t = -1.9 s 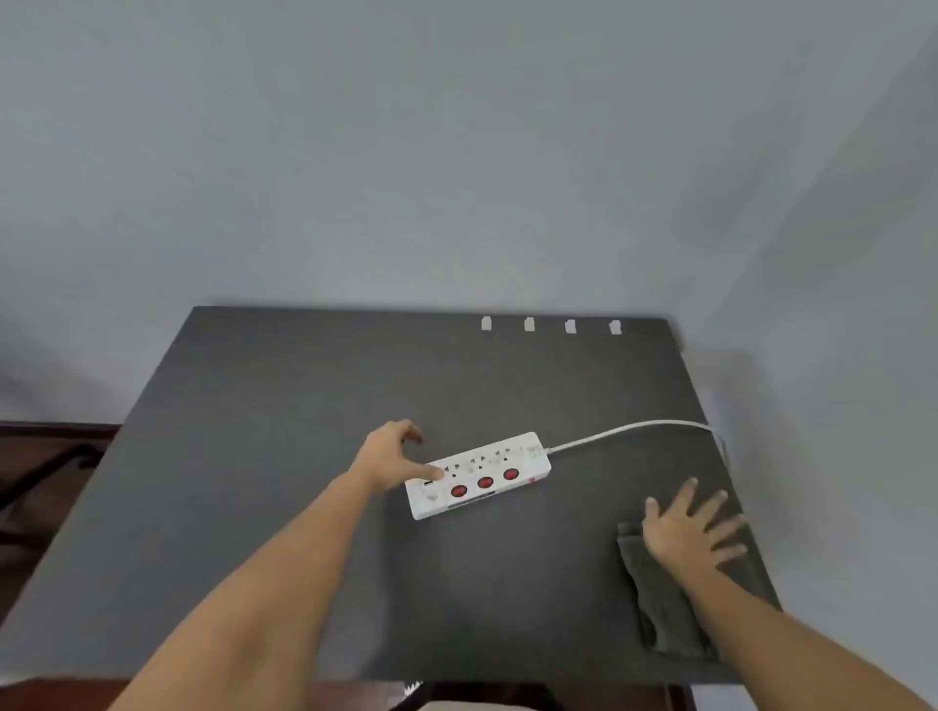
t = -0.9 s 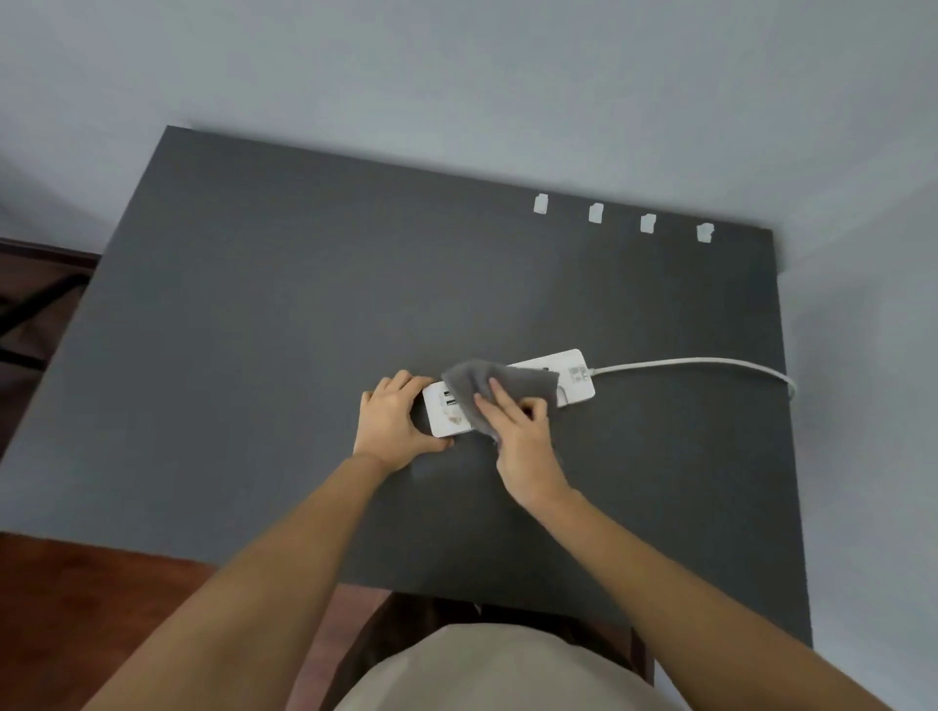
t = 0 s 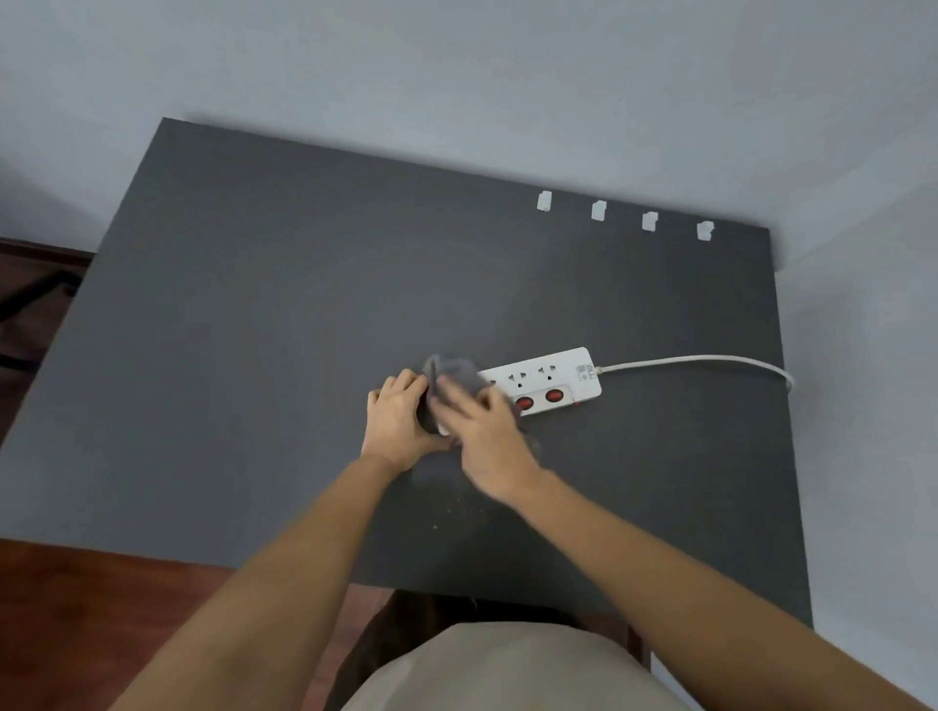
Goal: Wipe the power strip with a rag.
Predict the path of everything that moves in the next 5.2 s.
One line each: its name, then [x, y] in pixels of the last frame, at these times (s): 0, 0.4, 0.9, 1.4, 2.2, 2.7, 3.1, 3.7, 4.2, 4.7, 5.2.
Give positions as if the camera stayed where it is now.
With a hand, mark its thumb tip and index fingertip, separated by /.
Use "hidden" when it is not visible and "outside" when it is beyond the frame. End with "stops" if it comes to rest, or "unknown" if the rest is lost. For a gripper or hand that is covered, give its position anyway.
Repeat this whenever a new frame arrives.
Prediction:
white power strip with red switches: [514, 388] [512, 395] [521, 404] [520, 389] [537, 392] [531, 397] [526, 399] [529, 409] [529, 409] [532, 391] [548, 405]
gray rag: [463, 393] [452, 411] [580, 378] [508, 413] [540, 405] [614, 380] [465, 413] [549, 491] [517, 487] [535, 390] [643, 393]
left hand: [460, 442]/[436, 395] [458, 448]/[436, 400] [467, 451]/[451, 395] [464, 435]/[450, 382] [470, 441]/[459, 385] [468, 443]/[455, 387] [463, 453]/[443, 404] [466, 462]/[439, 384] [492, 392]/[482, 451] [489, 431]/[459, 388] [505, 453]/[472, 414]
right hand: [471, 435]/[440, 398] [473, 454]/[443, 416] [574, 399]/[579, 371] [514, 469]/[496, 414] [565, 460]/[529, 409] [607, 405]/[607, 361] [490, 457]/[449, 424] [554, 457]/[546, 452] [530, 407]/[519, 437] [498, 420]/[497, 383] [596, 385]/[613, 354]

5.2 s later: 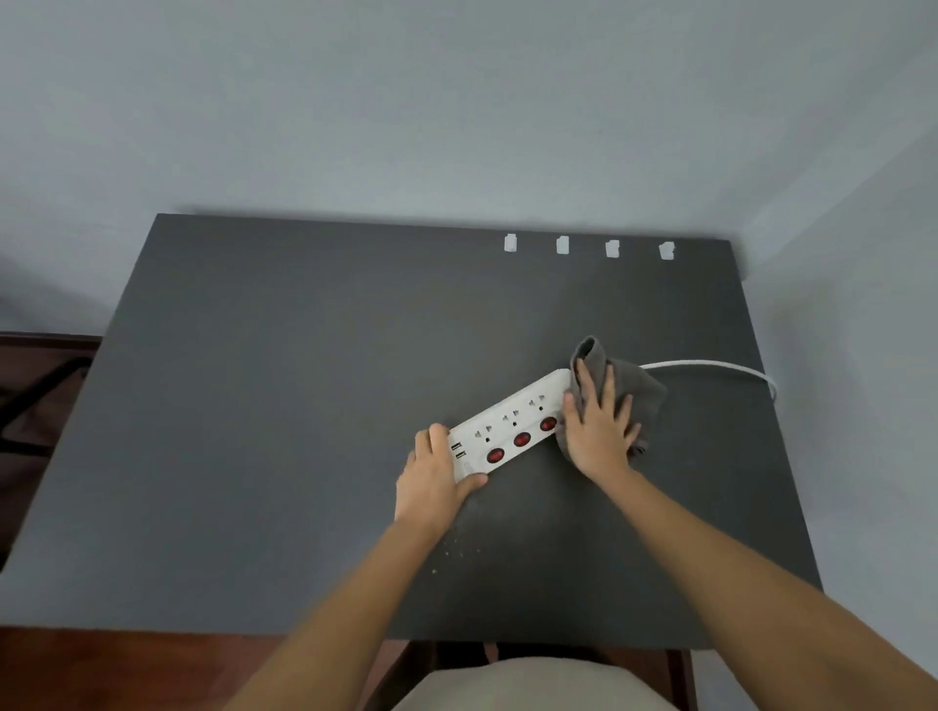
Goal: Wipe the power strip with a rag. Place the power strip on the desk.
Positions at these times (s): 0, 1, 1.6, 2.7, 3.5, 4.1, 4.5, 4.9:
white power strip with red switches: [516, 422] [521, 385] [543, 365] [472, 290] [357, 227] stops
gray rag: [611, 396] [541, 380] [713, 377] [741, 297] [724, 275] [656, 376] [527, 470] [443, 586]
white power strip cable: [692, 362] [692, 362] [784, 366] [655, 283] [708, 272] stops
left hand: [487, 474]/[450, 440] [447, 399]/[457, 395] [439, 343]/[451, 341] [402, 257]/[404, 284] [635, 301]/[620, 284] [625, 409]/[635, 357] [498, 500]/[513, 441] [407, 536]/[432, 511]
right hand: [567, 394]/[579, 361] [508, 435]/[499, 378] [661, 309]/[669, 370] [709, 291]/[715, 284] [748, 288]/[739, 253] [673, 423]/[685, 375] [546, 542]/[558, 477] [497, 573]/[490, 530]

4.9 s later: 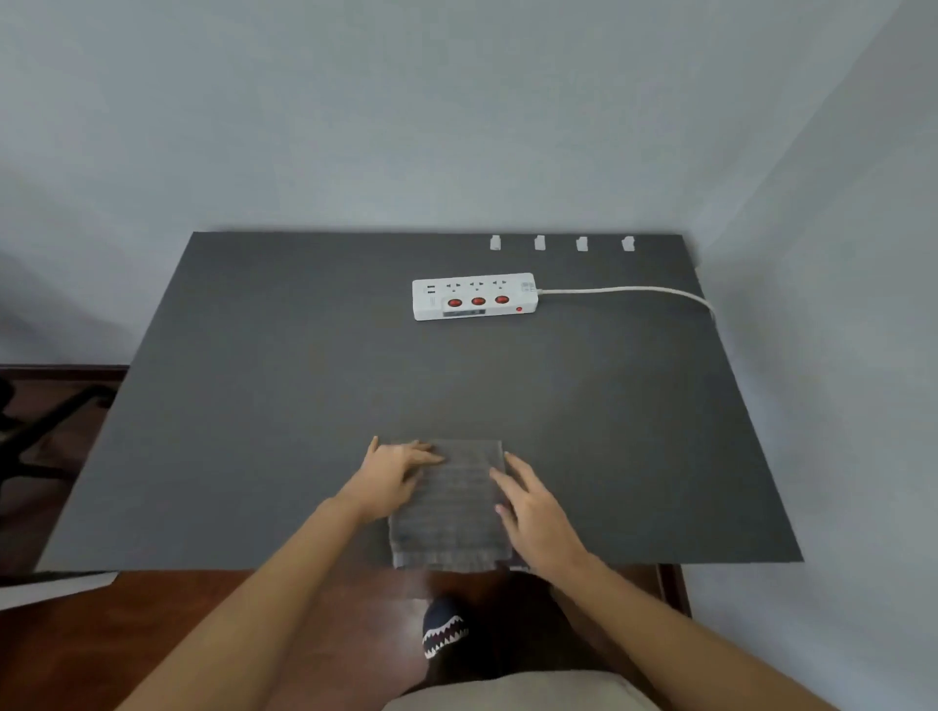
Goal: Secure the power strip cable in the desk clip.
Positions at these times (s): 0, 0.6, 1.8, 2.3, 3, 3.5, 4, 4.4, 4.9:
gray rag: [450, 503] [424, 561] hidden hidden hidden hidden hidden hidden hidden
white power strip cable: [630, 289] [630, 289] [605, 184] [589, 192] [553, 195] [581, 203] [618, 212] [631, 236] [616, 235]
left hand: [420, 471]/[443, 452] [529, 334]/[505, 361] [507, 220]/[497, 226] [490, 219]/[484, 213] [532, 216]/[528, 215] [580, 209]/[569, 213] [625, 211]/[616, 213] [633, 231]/[616, 217] [507, 226]/[485, 210]
right hand: [500, 505]/[495, 469] [679, 350]/[685, 380] [522, 211]/[523, 219] [517, 204]/[517, 207] [556, 207]/[556, 209] [593, 202]/[594, 213] [643, 209]/[641, 213] [660, 236]/[665, 231] [693, 251]/[707, 236]

